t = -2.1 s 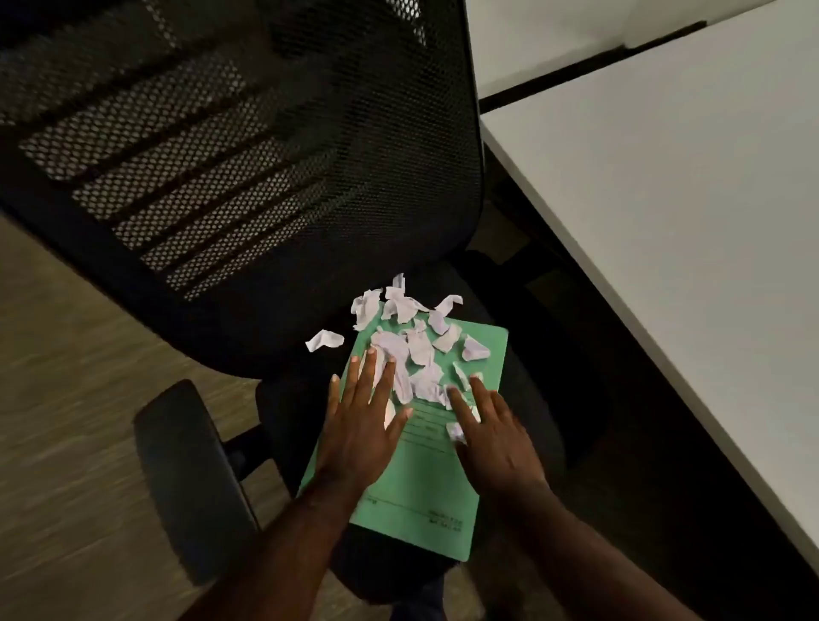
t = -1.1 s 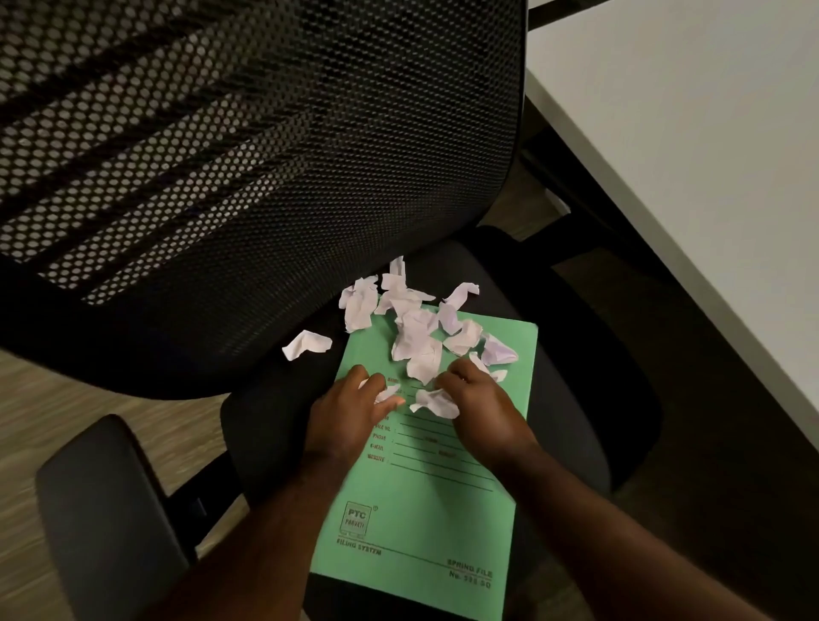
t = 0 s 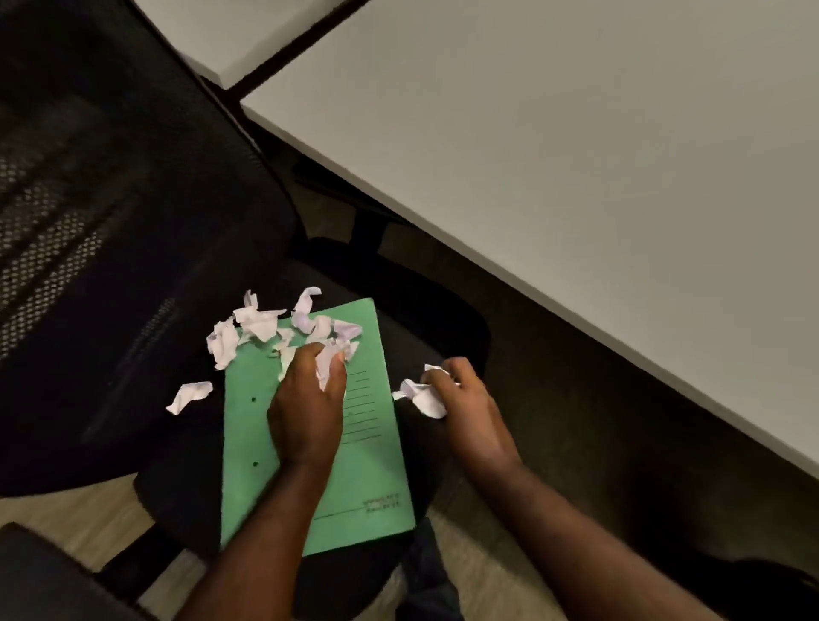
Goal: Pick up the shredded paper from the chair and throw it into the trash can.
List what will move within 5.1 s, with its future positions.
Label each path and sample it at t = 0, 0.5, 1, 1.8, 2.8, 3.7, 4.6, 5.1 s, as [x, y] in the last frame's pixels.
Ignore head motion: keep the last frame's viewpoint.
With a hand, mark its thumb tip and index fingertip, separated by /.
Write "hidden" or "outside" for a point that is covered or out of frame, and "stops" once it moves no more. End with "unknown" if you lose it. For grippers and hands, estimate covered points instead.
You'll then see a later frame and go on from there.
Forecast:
bunch of white paper scraps: [329, 362] [661, 538] outside outside hidden hidden hidden hidden
bunch of white paper scraps: [424, 394] [759, 598] outside outside hidden hidden hidden hidden
bunch of white paper scraps: [189, 396] [189, 396] [189, 396] [189, 396] [189, 396] [197, 386] [256, 346] [256, 381]
bunch of white paper scraps: [338, 333] [338, 333] [338, 333] [338, 333] [338, 333] [338, 333] [301, 368] [322, 368]
left hand: [338, 358]/[322, 349] [690, 545]/[656, 516] outside outside [364, 461]/[342, 404] [220, 389]/[219, 380] [268, 340]/[257, 329] [260, 388]/[259, 389]
right hand: [429, 399]/[406, 387] [762, 610]/[767, 594] outside outside [444, 503]/[455, 442] [306, 380]/[306, 338] [320, 379]/[306, 372] [332, 385]/[315, 371]

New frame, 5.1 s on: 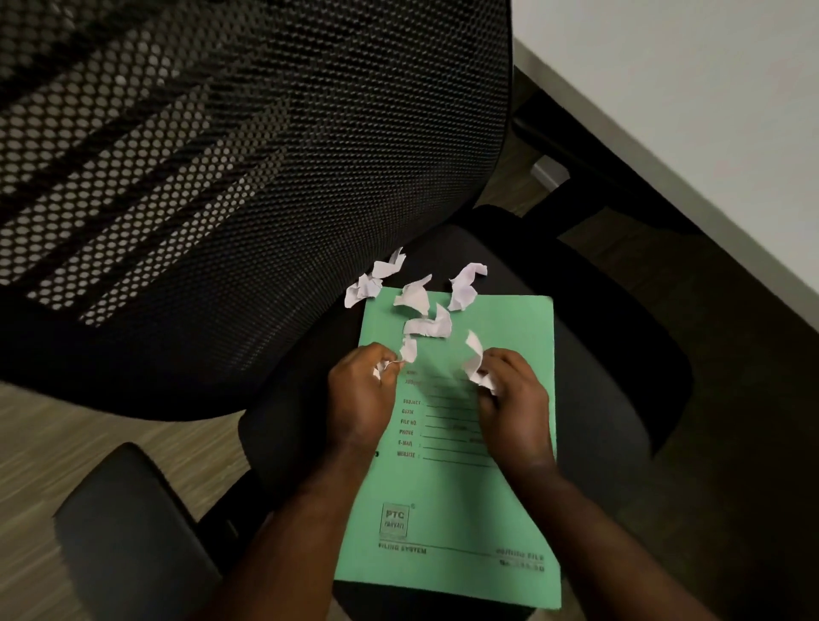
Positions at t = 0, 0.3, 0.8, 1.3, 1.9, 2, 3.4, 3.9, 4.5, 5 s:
bunch of white paper scraps: [398, 357] [412, 434] outside outside outside outside hidden hidden hidden hidden
bunch of white paper scraps: [477, 365] [518, 409] outside outside outside outside hidden hidden hidden hidden
bunch of white paper scraps: [372, 279] [372, 279] [372, 279] [372, 279] [372, 279] [372, 279] [372, 279] [372, 279] [372, 279] [391, 266]
bunch of white paper scraps: [436, 302] [436, 302] [436, 302] [436, 302] [436, 302] [436, 302] [436, 302] [436, 302] [436, 302] [413, 303]
left hand: [396, 365]/[397, 367] [409, 427]/[409, 429] [595, 598]/[606, 610] outside outside outside [666, 582]/[706, 548] [443, 365]/[430, 307] [389, 313]/[404, 260] [375, 299]/[387, 269]
right hand: [489, 391]/[473, 368] [523, 451]/[510, 429] outside outside outside outside outside [567, 416]/[564, 374] [432, 342]/[434, 274] [419, 311]/[404, 297]

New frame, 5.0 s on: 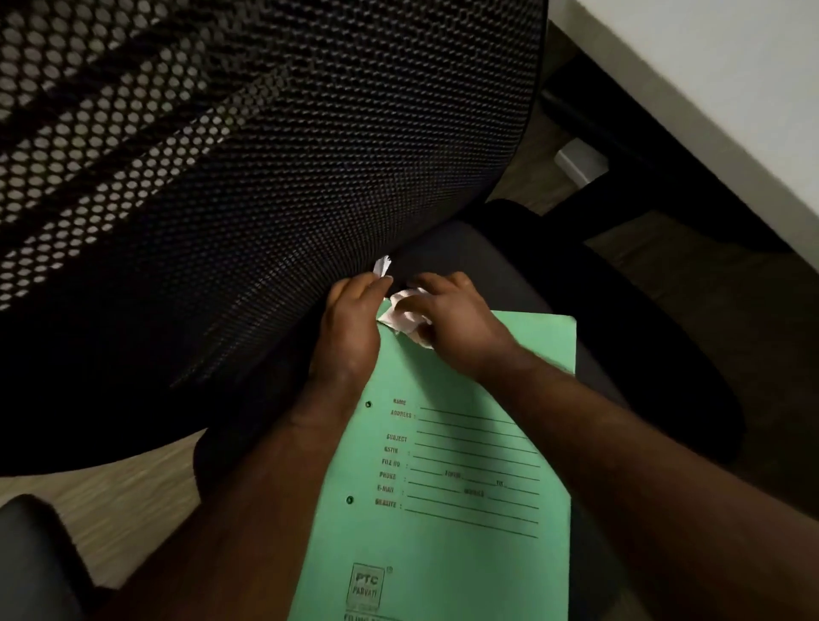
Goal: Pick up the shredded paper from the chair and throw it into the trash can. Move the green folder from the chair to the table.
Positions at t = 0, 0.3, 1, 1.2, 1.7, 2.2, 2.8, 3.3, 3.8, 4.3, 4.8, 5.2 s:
bunch of white paper scraps: [383, 270] [375, 282] [424, 375] [499, 445] outside outside outside outside hidden hidden hidden hidden
bunch of white paper scraps: [407, 315] [412, 324] [516, 422] [593, 497] outside outside outside outside hidden hidden hidden hidden
left hand: [362, 309]/[378, 274] [348, 324]/[371, 289] [379, 426]/[419, 382] [438, 491]/[498, 451] outside outside outside outside outside outside [470, 493]/[441, 404] [409, 475]/[354, 389]
right hand: [412, 327]/[396, 309] [413, 322]/[415, 329] [514, 425]/[525, 449] [593, 503]/[601, 501] outside outside outside outside outside outside [581, 605]/[689, 534] [503, 500]/[582, 461]

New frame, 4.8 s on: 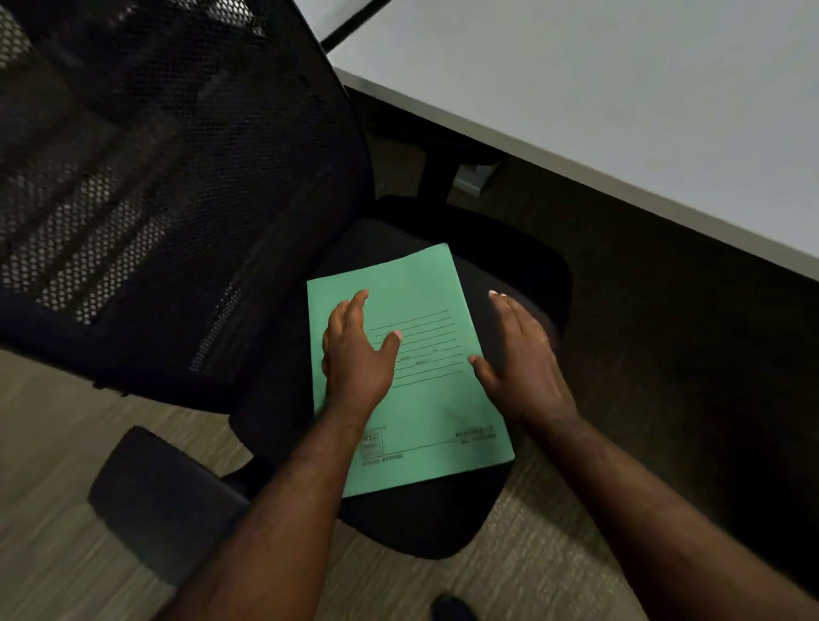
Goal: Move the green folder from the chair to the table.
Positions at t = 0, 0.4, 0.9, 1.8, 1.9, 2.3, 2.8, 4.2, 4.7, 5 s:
green folder: [403, 368] [403, 370] [408, 358] outside outside outside outside outside stops
left hand: [395, 330]/[361, 289] [373, 364]/[321, 328] [350, 341]/[310, 341] outside outside outside outside outside outside outside
right hand: [470, 357]/[495, 289] [429, 348]/[467, 309] [441, 332]/[477, 313] outside outside outside outside outside outside outside

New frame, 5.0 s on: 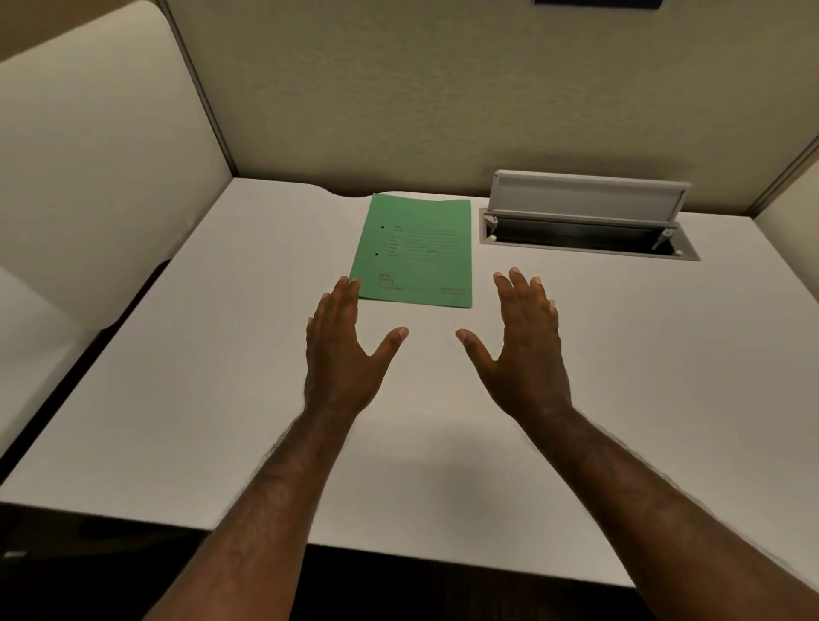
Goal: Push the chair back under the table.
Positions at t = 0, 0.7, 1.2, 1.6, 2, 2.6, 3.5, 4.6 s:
left hand: [400, 323]/[348, 276] outside/[177, 614] unknown
right hand: [462, 328]/[500, 275] outside/[467, 556] outside unknown

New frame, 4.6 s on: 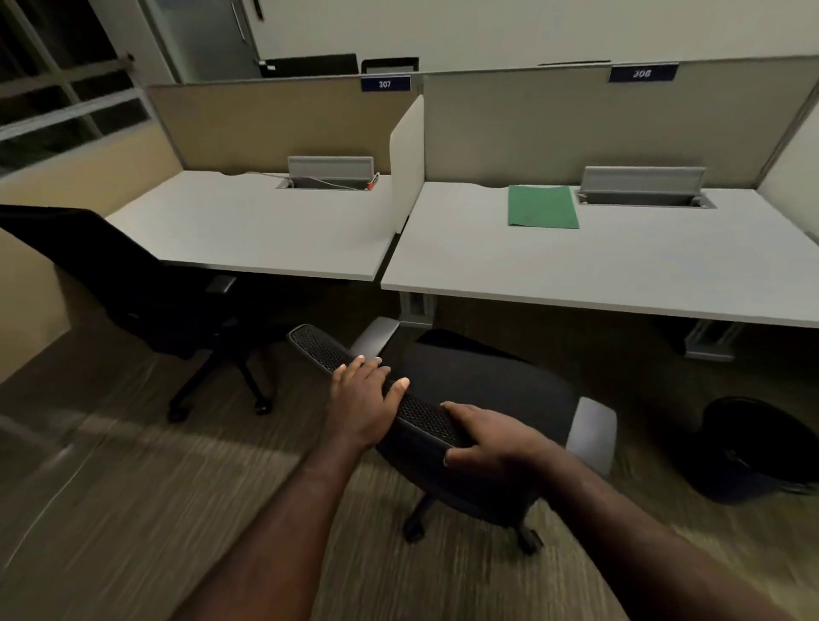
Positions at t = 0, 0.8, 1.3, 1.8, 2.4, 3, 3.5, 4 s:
black mesh office chair: [454, 435] [458, 440] [476, 433] [516, 413] [540, 388] [556, 368] [563, 354] [568, 349]
left hand: [401, 378]/[388, 366] [398, 367]/[391, 374] [441, 355]/[431, 363] [518, 323]/[507, 333] [570, 285]/[557, 295] [581, 255]/[565, 273] [588, 242]/[573, 260] [593, 236]/[578, 255]
right hand: [441, 456]/[440, 401] [464, 433]/[512, 433] [510, 417]/[553, 416] [602, 370]/[629, 366] [656, 317]/[672, 316] [664, 284]/[676, 284] [666, 270]/[680, 271] [670, 263]/[682, 264]

